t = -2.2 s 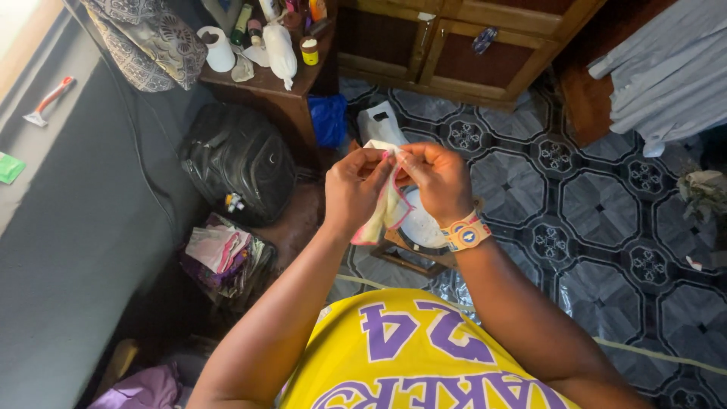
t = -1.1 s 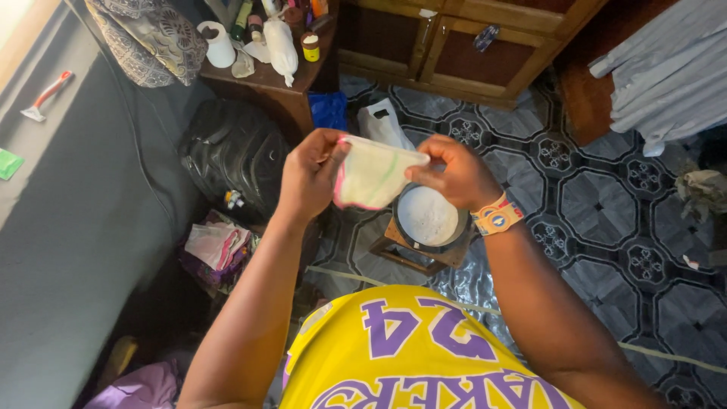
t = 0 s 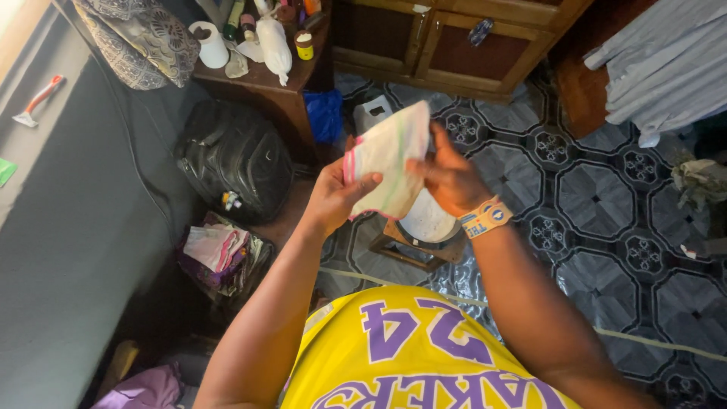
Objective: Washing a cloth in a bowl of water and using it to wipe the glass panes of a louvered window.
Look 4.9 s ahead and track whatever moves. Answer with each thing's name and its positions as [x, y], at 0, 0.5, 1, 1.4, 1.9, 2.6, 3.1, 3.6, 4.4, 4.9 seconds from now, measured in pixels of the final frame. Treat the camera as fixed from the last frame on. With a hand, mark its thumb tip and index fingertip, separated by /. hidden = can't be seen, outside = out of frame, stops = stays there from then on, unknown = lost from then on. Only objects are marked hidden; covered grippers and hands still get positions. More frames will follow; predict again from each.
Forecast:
white cloth with pink trim: [390, 159] [380, 174] [387, 189] [326, 208] [251, 204] [261, 214] [139, 173] outside outside outside
left hand: [380, 182]/[383, 164] [374, 187]/[368, 153] [357, 198]/[354, 186] [283, 199]/[284, 194] [241, 220]/[213, 188] [243, 247]/[222, 224] [115, 273]/[110, 260] [73, 283]/[71, 272] [88, 226]/[84, 217] [125, 299]/[122, 291]
right hand: [419, 158]/[418, 121] [406, 173]/[411, 133] [408, 177]/[405, 168] [348, 175]/[342, 172] [270, 201]/[260, 175] [275, 197]/[255, 188] [137, 154]/[128, 137] outside outside outside

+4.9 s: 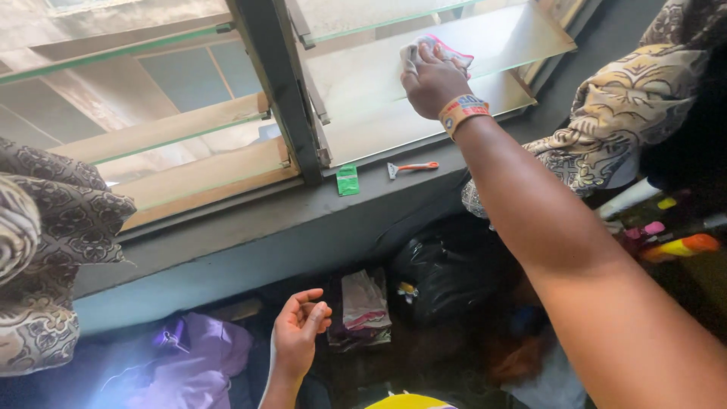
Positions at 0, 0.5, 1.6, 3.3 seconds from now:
white cloth with pink trim: [436, 57] [346, 89] [327, 69] [365, 56]
left hand: [324, 304]/[323, 292] [343, 297]/[342, 284] [359, 313]/[357, 300] [341, 367]/[333, 355]
right hand: [404, 73]/[408, 59] [339, 111]/[335, 105] [315, 94]/[313, 93] [329, 55]/[333, 64]

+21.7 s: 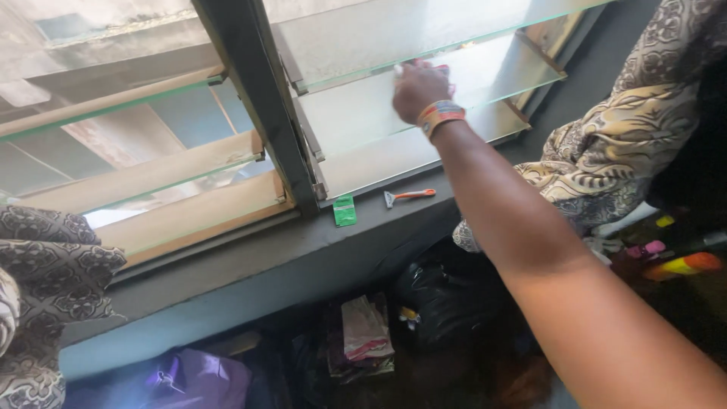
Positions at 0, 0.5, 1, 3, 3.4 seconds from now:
white cloth with pink trim: [420, 75] [315, 118] [354, 204] [325, 152] [311, 145]
right hand: [399, 72]/[402, 76] [308, 130]/[304, 124] [358, 196]/[345, 191] [368, 145]/[335, 128] [366, 141]/[317, 122]

